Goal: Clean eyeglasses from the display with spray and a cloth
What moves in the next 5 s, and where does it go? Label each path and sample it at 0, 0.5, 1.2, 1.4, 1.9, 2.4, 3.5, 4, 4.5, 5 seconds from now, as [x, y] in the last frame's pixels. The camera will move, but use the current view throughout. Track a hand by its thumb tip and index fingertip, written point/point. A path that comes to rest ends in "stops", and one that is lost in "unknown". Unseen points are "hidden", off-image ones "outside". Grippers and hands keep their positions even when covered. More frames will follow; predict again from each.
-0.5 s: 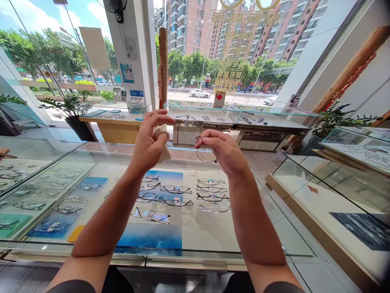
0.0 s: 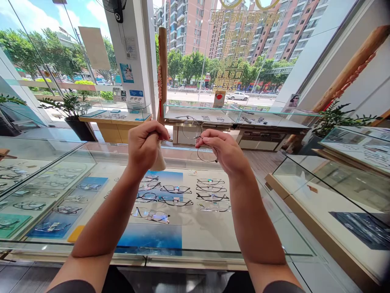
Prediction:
round thin-rimmed eyeglasses: [197, 140] [198, 144] [200, 148] [191, 130] [188, 124] [191, 121] [188, 118] stops
beige cleaning cloth: [158, 155] [165, 145] [171, 145] [155, 138] [156, 144] [158, 140] [157, 138] stops
left hand: [159, 137]/[168, 141] [191, 151]/[186, 123] [193, 160]/[189, 135] [184, 146]/[172, 119] [180, 139]/[169, 114] [177, 133]/[166, 115] [175, 127]/[159, 110] [176, 127]/[163, 112] stops
right hand: [201, 138]/[200, 144] [201, 143]/[202, 150] [210, 138]/[204, 144] [209, 140]/[211, 123] [202, 137]/[208, 118] [203, 139]/[213, 116] [206, 131]/[217, 116] stops

